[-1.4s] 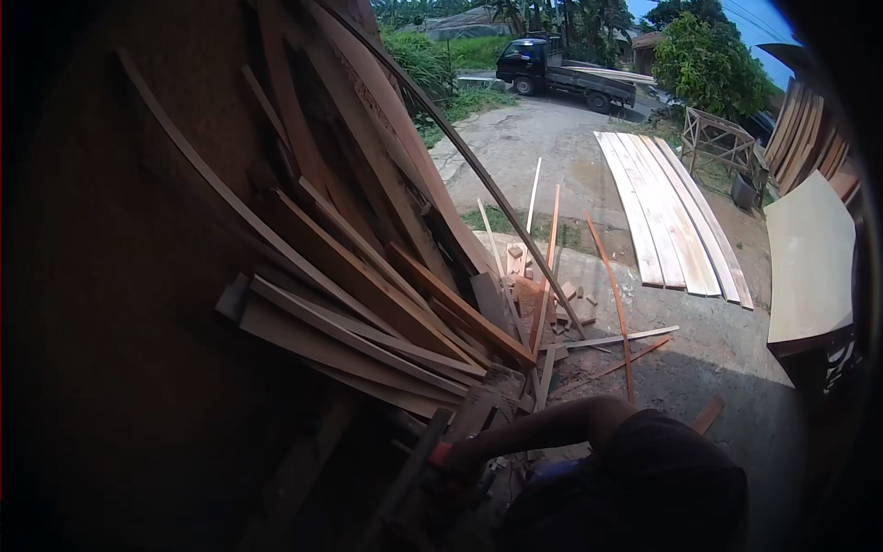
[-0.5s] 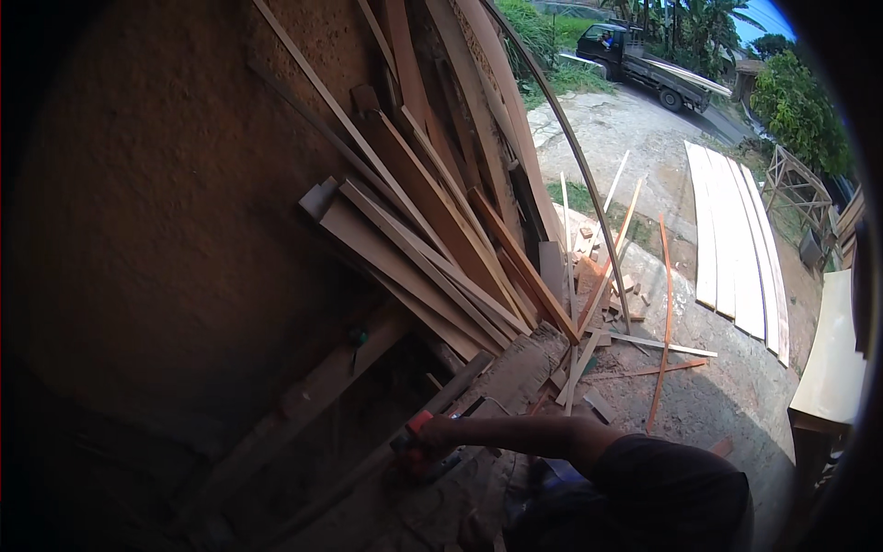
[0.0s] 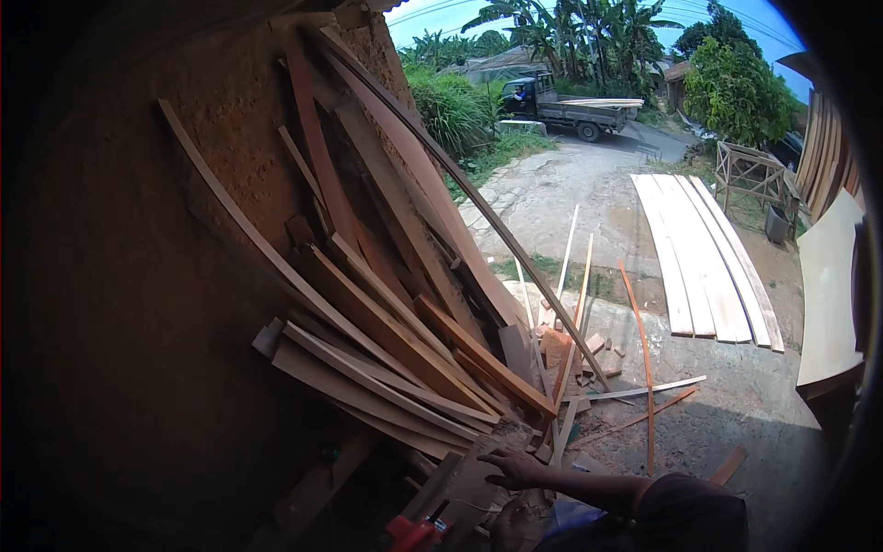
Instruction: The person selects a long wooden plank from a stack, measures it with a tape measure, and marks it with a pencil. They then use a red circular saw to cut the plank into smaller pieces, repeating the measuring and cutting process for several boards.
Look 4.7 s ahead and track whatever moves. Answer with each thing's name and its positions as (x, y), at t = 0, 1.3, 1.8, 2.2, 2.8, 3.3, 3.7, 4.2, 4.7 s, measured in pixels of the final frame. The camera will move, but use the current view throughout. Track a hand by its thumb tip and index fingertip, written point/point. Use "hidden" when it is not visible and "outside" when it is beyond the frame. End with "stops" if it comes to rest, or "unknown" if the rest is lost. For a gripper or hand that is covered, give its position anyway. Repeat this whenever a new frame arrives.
long light wooden plank: (396, 306) (396, 306) (395, 302) (399, 298) (372, 257) (285, 505) outside outside outside
left hand: (527, 511)/(521, 500) (481, 444)/(478, 453) (483, 447)/(479, 453) (483, 445)/(477, 450) (473, 429)/(451, 433) (395, 470)/(383, 466) outside outside outside
right hand: (489, 482)/(481, 459) (485, 399)/(485, 391) (408, 329)/(404, 295) (406, 315)/(395, 288) (313, 212)/(297, 196) (293, 481)/(254, 451) (523, 466)/(483, 460) (485, 546)/(469, 539) outside

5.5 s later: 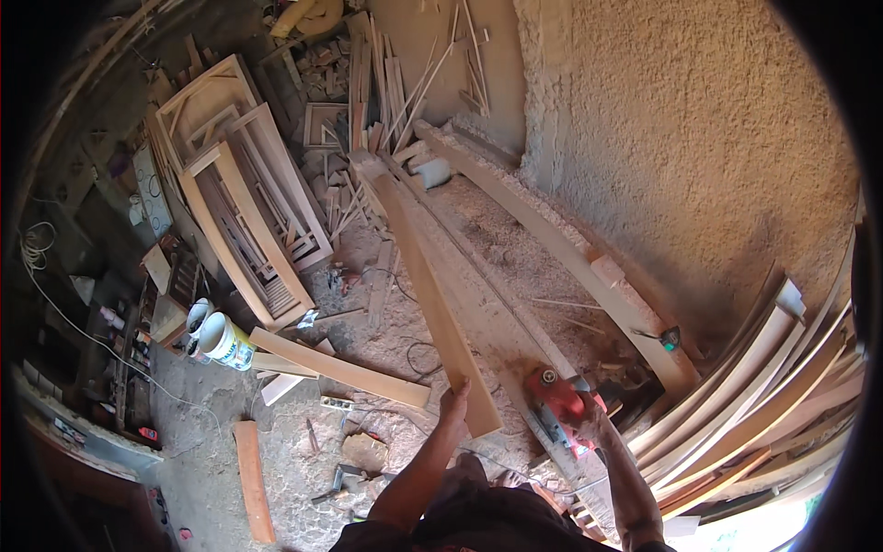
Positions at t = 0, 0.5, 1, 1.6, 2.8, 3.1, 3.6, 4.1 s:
red electric planer: (563, 404) (585, 437) (480, 424) (409, 380) (560, 382) (553, 377) (556, 383) (549, 379)
long light wooden plank: (428, 293) (456, 286) (473, 275) (473, 275) (408, 223) (406, 210) (433, 270) (447, 277)
left hand: (466, 378)/(469, 384) (504, 365)/(494, 367) (406, 490)/(412, 493) (359, 466)/(365, 467) (358, 239)/(401, 222) (346, 224)/(392, 205) (472, 350)/(473, 353) (489, 351)/(493, 360)
right hand: (561, 421)/(574, 397) (587, 455)/(594, 438) (491, 444)/(494, 430) (406, 396)/(421, 387) (570, 403)/(575, 387) (562, 397)/(566, 384) (565, 408)/(570, 384) (558, 404)/(563, 390)

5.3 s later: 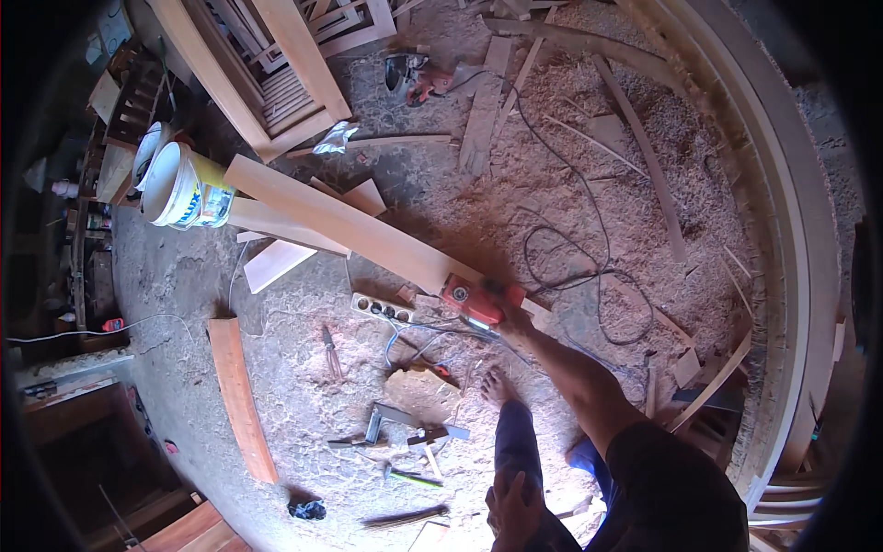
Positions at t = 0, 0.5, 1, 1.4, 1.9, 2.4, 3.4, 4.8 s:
red electric planer: (480, 302) (510, 308) stops
long light wooden plank: (766, 207) (766, 207) (797, 235) (765, 228) (772, 239) (771, 241) (771, 226) (771, 222)
left hand: (540, 490)/(522, 472) (549, 483)/(532, 463) (637, 479)/(628, 455) (739, 441)/(724, 417) (745, 445)/(737, 428) (750, 440)/(744, 427) (742, 438)/(731, 422) (743, 438)/(732, 425)
right hand: (487, 325)/(488, 297) (537, 392)/(537, 366) (753, 476)/(781, 448) (750, 460)/(769, 434) (750, 459)/(764, 439) (748, 457)/(761, 438) (758, 453)/(764, 442) (758, 453)/(763, 443)

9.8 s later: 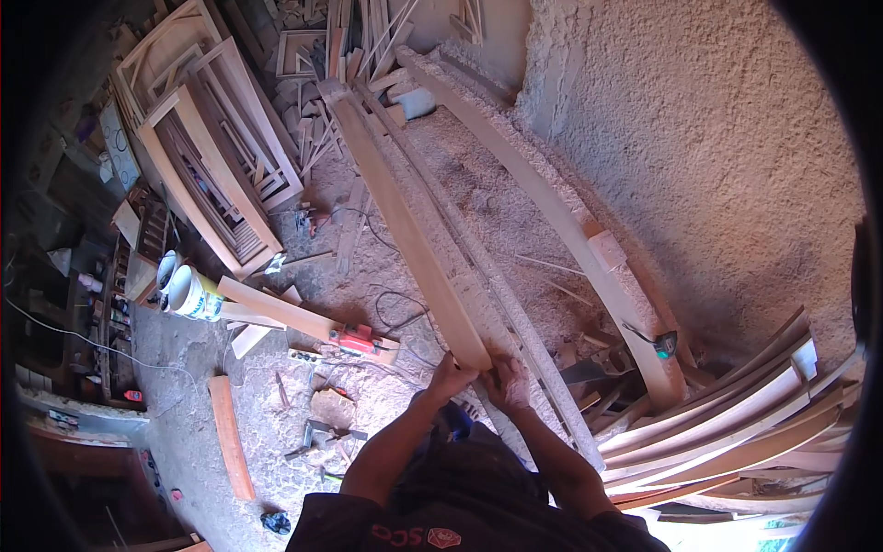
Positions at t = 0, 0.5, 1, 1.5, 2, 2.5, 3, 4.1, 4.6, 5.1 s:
green and black tape measure: (665, 345) (665, 345) (665, 345) (668, 342) (559, 364) (448, 414) (440, 407) (407, 418) (430, 413) (457, 398)
left hand: (478, 369)/(468, 357) (478, 368)/(467, 355) (472, 371)/(461, 358) (477, 372)/(464, 358) (478, 379)/(473, 371) (449, 403)/(453, 405) (442, 401)/(445, 403) (415, 421)/(412, 417) (442, 417)/(435, 413) (469, 408)/(462, 398)
right hand: (486, 375)/(493, 358) (486, 375)/(492, 358) (485, 375)/(491, 357) (656, 339)/(675, 327) (549, 376)/(568, 341) (490, 447)/(483, 430) (489, 473)/(483, 462) (494, 483)/(487, 476) (443, 465)/(448, 458) (499, 478)/(492, 470)

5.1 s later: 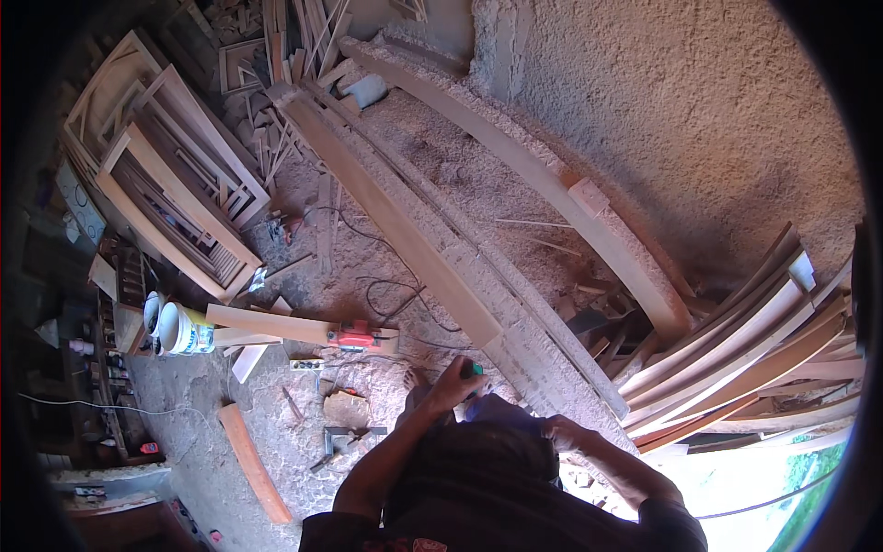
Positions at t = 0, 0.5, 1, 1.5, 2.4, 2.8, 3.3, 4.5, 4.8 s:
dark pencil: hidden hidden (515, 384) (516, 382) (514, 382) (516, 382) (519, 384) (499, 341) (495, 343)
left hand: (484, 377)/(474, 370) (492, 374)/(474, 353) (469, 361)/(466, 362) stops
right hand: (530, 440)/(522, 434) (492, 358)/(488, 352) (493, 350)/(491, 344) (490, 347)/(490, 346) (495, 345)/(492, 341) (493, 346)/(490, 342) (499, 351)/(495, 343) (509, 355)/(503, 339) (505, 356)/(500, 339)

